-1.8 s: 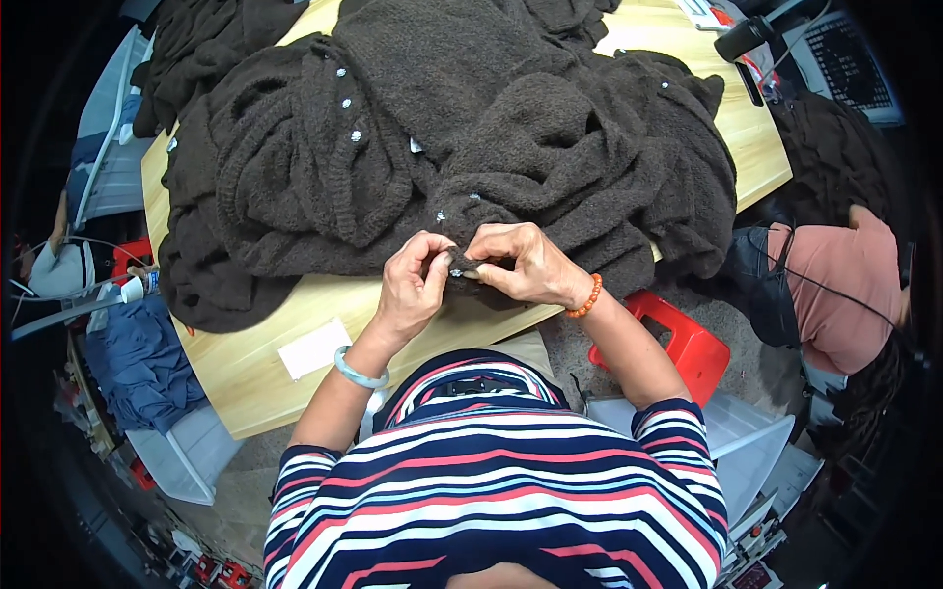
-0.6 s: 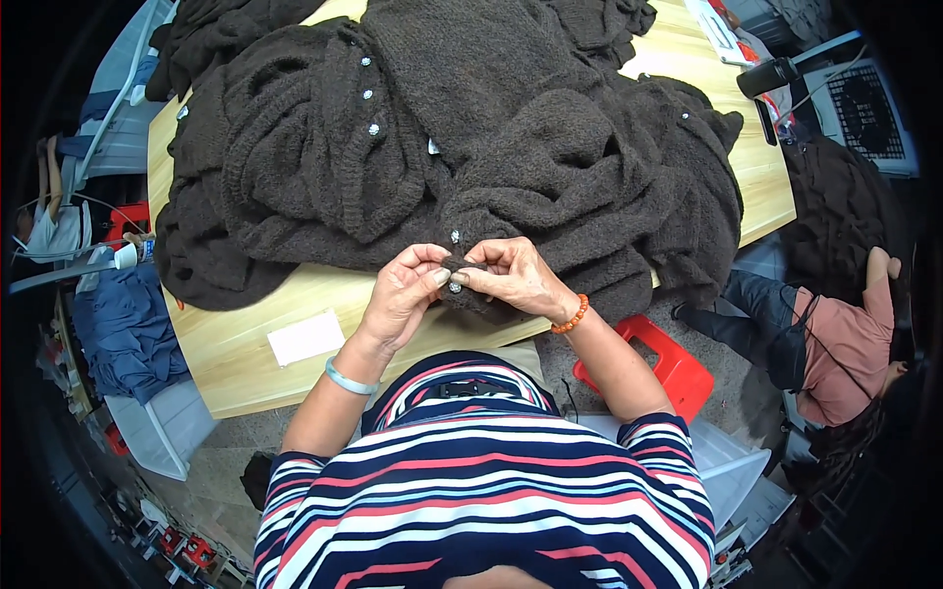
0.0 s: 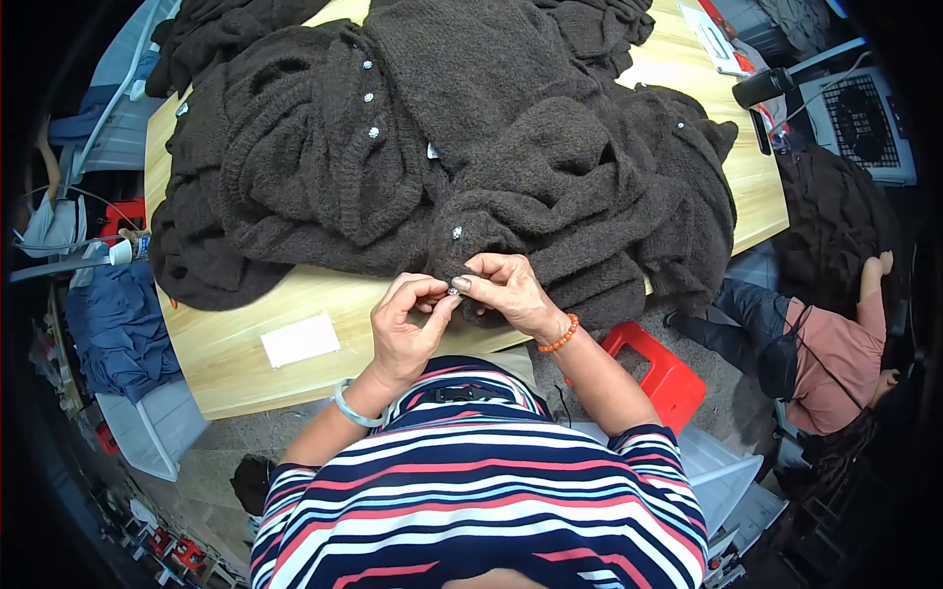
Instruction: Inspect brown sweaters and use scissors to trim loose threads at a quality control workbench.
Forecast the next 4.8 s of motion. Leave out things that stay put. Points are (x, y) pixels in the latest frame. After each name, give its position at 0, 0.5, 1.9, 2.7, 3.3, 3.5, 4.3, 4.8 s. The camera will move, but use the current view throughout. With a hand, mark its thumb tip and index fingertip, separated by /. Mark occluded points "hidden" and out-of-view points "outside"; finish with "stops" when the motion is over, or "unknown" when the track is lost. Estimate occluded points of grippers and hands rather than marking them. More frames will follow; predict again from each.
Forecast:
brown knit buttoned sweater: (538, 203) (538, 201) (543, 208) (545, 208) (546, 205) (552, 208) (569, 218) (556, 218)
left hand: (452, 302)/(444, 290) (451, 293)/(439, 280) (451, 311)/(457, 300) (474, 277)/(477, 274) (474, 257)/(472, 257) (478, 256)/(473, 256) (482, 282)/(480, 284) (482, 313)/(485, 288)
right hand: (459, 281)/(459, 287) (454, 279)/(452, 283) (483, 310)/(480, 300) (486, 295)/(486, 283) (501, 294)/(499, 287) (503, 291)/(501, 284) (496, 302)/(499, 289) (498, 303)/(501, 285)

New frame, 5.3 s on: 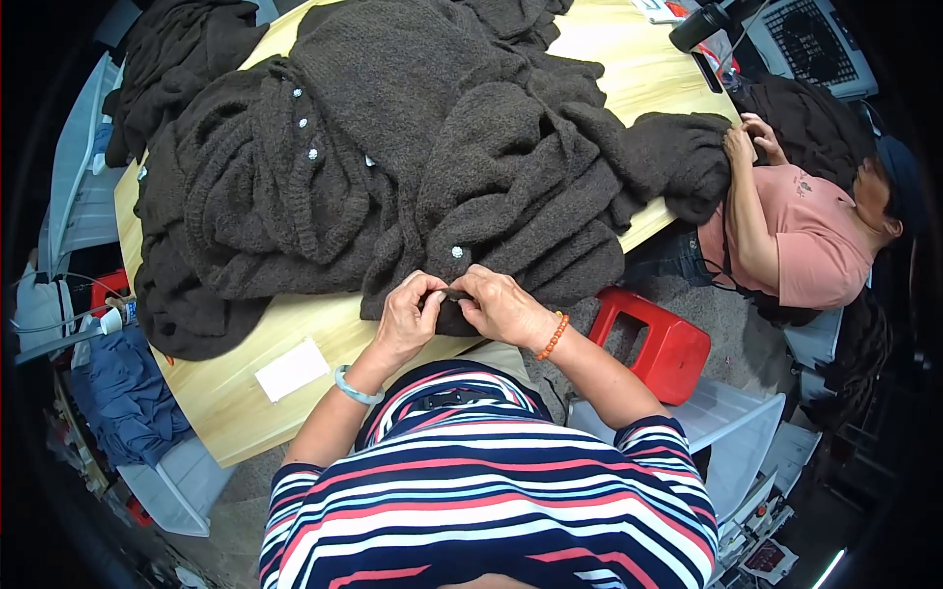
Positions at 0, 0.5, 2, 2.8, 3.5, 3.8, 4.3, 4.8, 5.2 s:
left hand: (438, 294)/(441, 291) (439, 297)/(442, 296) (446, 315)/(452, 309) (455, 268)/(451, 266) (461, 289)/(464, 281) (454, 297)/(462, 284) (454, 295)/(465, 286) (456, 309)/(461, 300) (460, 306)/(465, 300)
right hand: (466, 302)/(458, 289) (472, 301)/(463, 299) (474, 310)/(477, 313) (469, 300)/(470, 290) (477, 293)/(472, 278) (474, 293)/(470, 282) (471, 296)/(471, 288) (478, 306)/(476, 299) (484, 310)/(481, 300)

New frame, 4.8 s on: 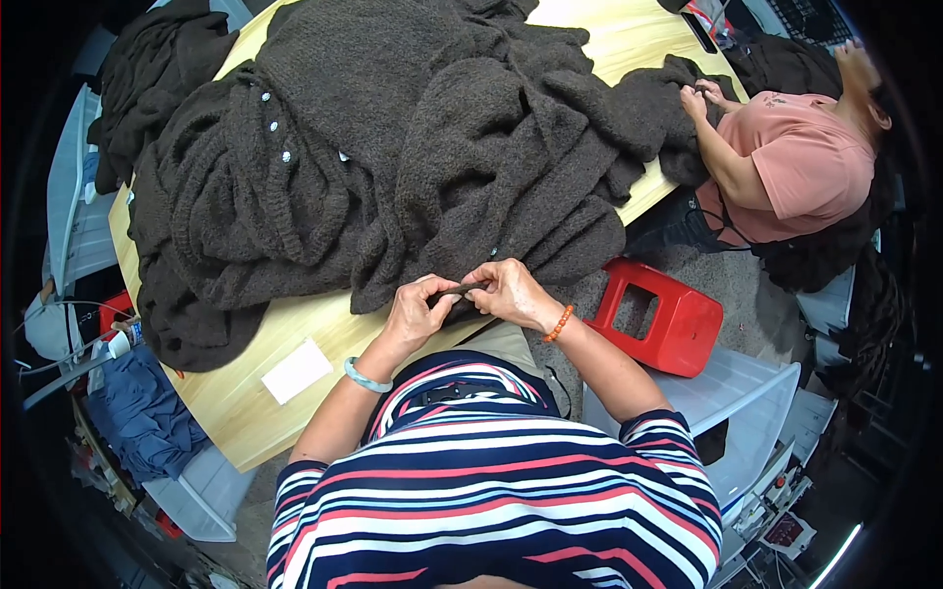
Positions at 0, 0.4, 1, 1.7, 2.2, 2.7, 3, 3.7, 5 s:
brown knit buttoned sweater: (492, 177) (488, 178) (489, 179) (486, 181) (493, 209) (504, 223) (505, 221) (498, 208) (504, 211)
left hand: (449, 297)/(454, 288) (453, 295)/(458, 287) (461, 297)/(464, 293) (462, 293)/(466, 288) (467, 296)/(474, 291) (477, 304)/(483, 298) (484, 299)/(490, 293) (490, 298)/(490, 289) (496, 297)/(484, 270)
right hand: (471, 292)/(469, 286) (478, 296)/(475, 285) (481, 297)/(474, 291) (489, 289)/(478, 281) (490, 302)/(482, 295) (506, 299)/(499, 291) (513, 295)/(505, 289) (510, 292)/(504, 294) (515, 285)/(509, 277)

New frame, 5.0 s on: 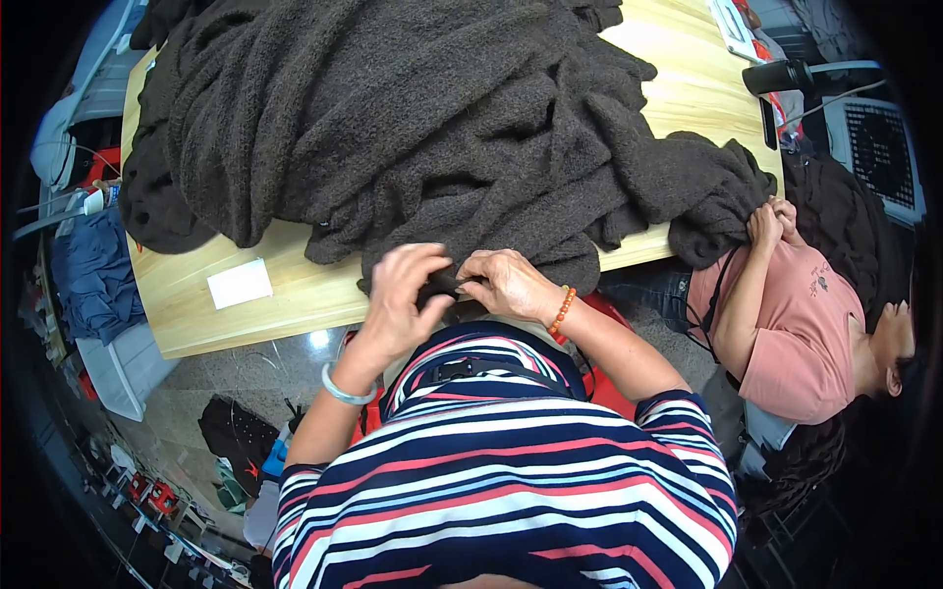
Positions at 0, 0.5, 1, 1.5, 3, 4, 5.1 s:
left hand: (443, 294)/(440, 264) (454, 297)/(452, 289) (429, 248)/(435, 227) (421, 220)/(421, 210) (456, 260)/(455, 261) (464, 276)/(466, 260) (465, 278)/(468, 265)
right hand: (466, 289)/(465, 279) (477, 292)/(472, 281) (478, 291)/(473, 282) (464, 274)/(463, 264) (467, 285)/(467, 276) (479, 273)/(477, 259) (488, 280)/(483, 264)

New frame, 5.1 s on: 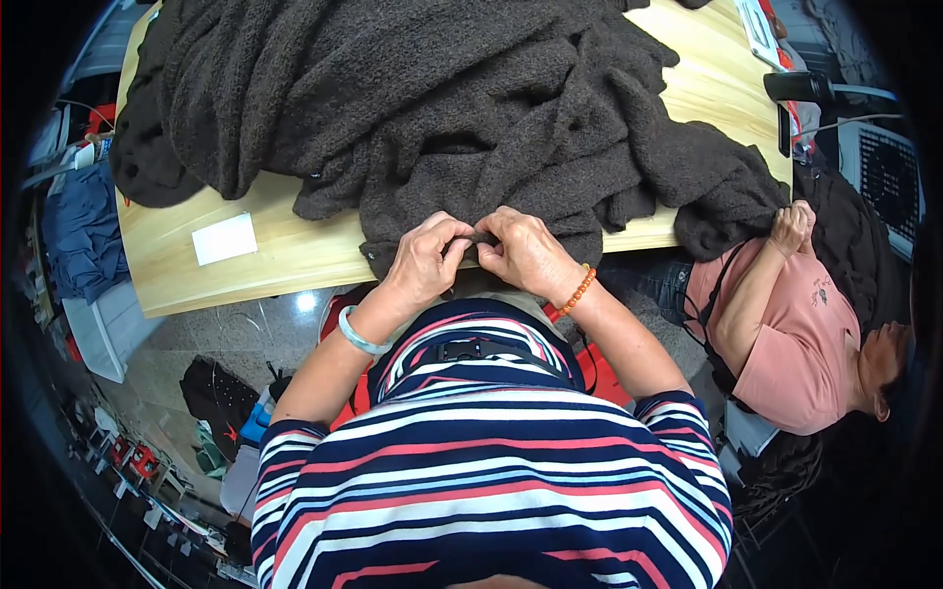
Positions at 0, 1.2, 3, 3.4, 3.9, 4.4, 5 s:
brown knit buttoned sweater: (486, 177) (494, 173) (494, 176) (498, 176) (460, 178) (520, 169) hidden
left hand: (462, 243)/(467, 230) (456, 236)/(459, 234) (460, 241)/(467, 238) (469, 253)/(463, 201) (403, 317)/(358, 182) (545, 247)/(538, 173) unknown
right hand: (487, 247)/(482, 230) (484, 245)/(478, 234) (479, 250)/(476, 251) (486, 219)/(488, 224) (510, 219)/(495, 176) (557, 169)/(540, 104) (558, 122)/(548, 108)

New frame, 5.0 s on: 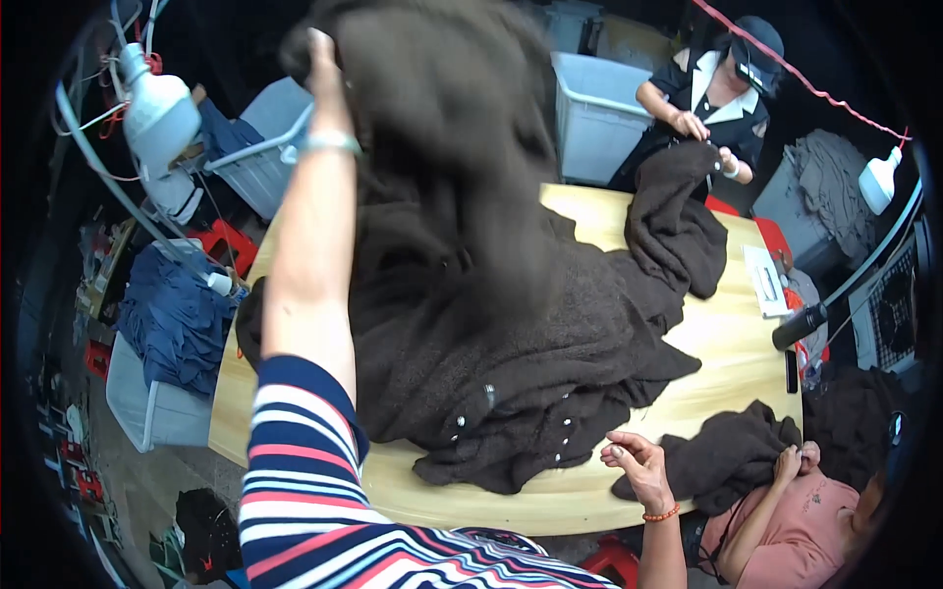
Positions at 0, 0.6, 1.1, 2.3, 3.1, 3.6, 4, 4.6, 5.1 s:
brown knit buttoned sweater: (442, 125) (496, 323) stops
red air blow gun with hose: hidden hidden hidden outside outside outside outside outside (406, 587)
left hand: (308, 44)/(344, 52) (457, 544)/(472, 535) (494, 574)/(500, 559) outside outside outside outside outside (438, 566)/(432, 531)
right hand: (607, 449)/(602, 438) (508, 543)/(501, 542) (503, 535)/(504, 531) (571, 549)/(573, 548) (585, 533)/(592, 533) (775, 525)/(777, 522) (589, 556)/(589, 554) (507, 579)/(508, 574) (447, 572)/(437, 566)

